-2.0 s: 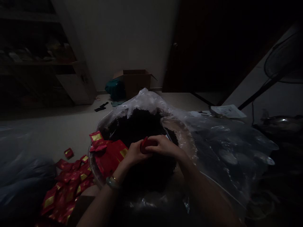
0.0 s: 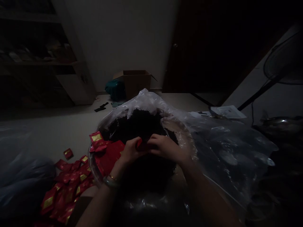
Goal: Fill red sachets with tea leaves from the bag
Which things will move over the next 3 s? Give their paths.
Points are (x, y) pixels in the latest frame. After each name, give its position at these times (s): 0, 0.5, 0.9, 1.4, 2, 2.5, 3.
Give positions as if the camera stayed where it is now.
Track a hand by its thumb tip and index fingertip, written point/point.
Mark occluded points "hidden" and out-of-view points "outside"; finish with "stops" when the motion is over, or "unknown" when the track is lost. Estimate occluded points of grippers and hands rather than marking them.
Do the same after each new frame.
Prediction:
left hand: (148, 150)/(143, 146) (150, 154)/(147, 145) (150, 154)/(146, 145) (149, 148)/(143, 146) (142, 147)/(142, 147) (140, 146)/(142, 147) (142, 141)/(138, 136)
right hand: (149, 151)/(144, 146) (150, 153)/(148, 149) (154, 146)/(157, 144) (148, 152)/(145, 146) (151, 146)/(148, 145) (150, 143)/(149, 144) (147, 141)/(148, 134)

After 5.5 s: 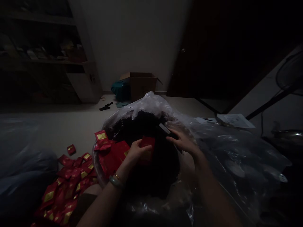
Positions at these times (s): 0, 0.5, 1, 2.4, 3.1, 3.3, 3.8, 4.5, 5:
red sachet with gold label: (147, 150) (149, 154) (149, 155) (148, 154) (147, 153) (149, 152) (153, 152) (108, 126) (120, 129)
black corded handheld heat sealer: (169, 132) (155, 142) (154, 142) (154, 141) (161, 139) (157, 142) (159, 153) stops
left hand: (154, 146)/(151, 142) (157, 151)/(155, 147) (156, 152)/(154, 147) (155, 151)/(153, 147) (149, 141)/(148, 140) (150, 139)/(149, 143) (141, 133)/(149, 141) (125, 148)/(122, 148) (123, 148)/(122, 147)
right hand: (166, 137)/(165, 129) (156, 147)/(153, 143) (157, 147)/(153, 143) (157, 146)/(153, 140) (160, 142)/(160, 140) (156, 147)/(158, 143) (155, 136)/(156, 140) (146, 150)/(142, 149) (132, 175)/(132, 158)

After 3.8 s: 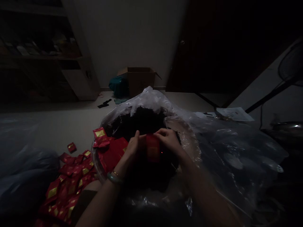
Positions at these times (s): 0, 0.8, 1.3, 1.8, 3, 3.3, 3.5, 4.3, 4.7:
red sachet with gold label: (152, 148) (106, 124) (118, 126) stops
red sachet with gold label: hidden (128, 153) (130, 157) (132, 153) (142, 152) (143, 144) (144, 137) (147, 138) (146, 139)
left hand: (140, 129)/(149, 137) (124, 145)/(121, 144) (123, 145)/(121, 144) (125, 142)/(128, 142) (138, 139)/(137, 127) (141, 139)/(141, 131) (139, 136)/(141, 133) (143, 143)/(145, 134) (144, 142)/(146, 133)
right hand: (154, 132)/(155, 136) (146, 146)/(142, 145) (132, 171)/(132, 154) (132, 166)/(131, 153) (143, 141)/(139, 139) (146, 140)/(145, 142) (149, 134)/(148, 135) (145, 137)/(142, 140) (147, 135)/(142, 141)

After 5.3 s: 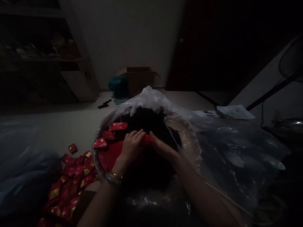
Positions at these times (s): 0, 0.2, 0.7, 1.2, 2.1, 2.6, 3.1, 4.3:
red sachet with gold label: (145, 140) (144, 139) (136, 137) (134, 138) (132, 138) (132, 137) (134, 137) (143, 141)
black corded handheld heat sealer: hidden hidden (155, 143) (169, 141) stops
left hand: (143, 142)/(145, 134) (142, 142)/(144, 133) (140, 138)/(137, 129) (139, 139)/(136, 132) (137, 140)/(135, 133) (138, 139)/(135, 132) (139, 140)/(137, 132) (144, 147)/(145, 135)
right hand: (149, 131)/(140, 137) (149, 130)/(138, 138) (149, 151)/(148, 155) (144, 146)/(151, 131) (152, 166)/(141, 142) (147, 156)/(148, 133) (150, 146)/(145, 139) (152, 139)/(147, 135)

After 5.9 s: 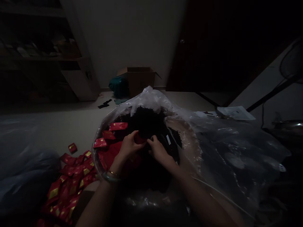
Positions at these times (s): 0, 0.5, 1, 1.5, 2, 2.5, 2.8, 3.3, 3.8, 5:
red sachet with gold label: (140, 139) (143, 141) (144, 141) (145, 141) (152, 139) (151, 143) (148, 144) (150, 145) (147, 145) (147, 147)
left hand: (144, 142)/(142, 134) (146, 145)/(145, 135) (146, 145)/(146, 135) (149, 148)/(146, 133) (148, 151)/(149, 149) unknown
right hand: (152, 151)/(145, 143) (154, 138)/(149, 127) (151, 137)/(145, 134) (148, 145)/(148, 144) (159, 132)/(159, 136) (149, 141)/(153, 145) (146, 145)/(148, 148) (149, 142)/(151, 148) (150, 138)/(151, 137) (149, 138)/(152, 139)

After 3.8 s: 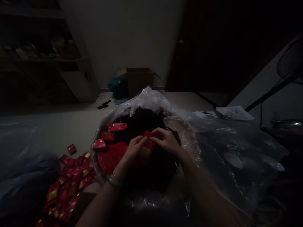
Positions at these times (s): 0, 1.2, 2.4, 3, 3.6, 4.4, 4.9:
red sachet with gold label: (146, 146) (146, 148) (141, 141) (147, 148) (147, 149) (147, 152) (147, 154)
black corded handheld heat sealer: hidden hidden (167, 141) (154, 137) (153, 137) stops
left hand: (149, 138)/(149, 141) (146, 137)/(146, 138) (150, 141)/(147, 138) (156, 148)/(154, 145) (156, 148)/(154, 144) (148, 138)/(146, 139) (148, 138)/(148, 139)
right hand: (149, 139)/(150, 137) (148, 138)/(151, 140) (164, 147)/(164, 140) (156, 143)/(153, 135) (154, 142)/(150, 138) (153, 143)/(150, 142) (150, 142)/(149, 144)

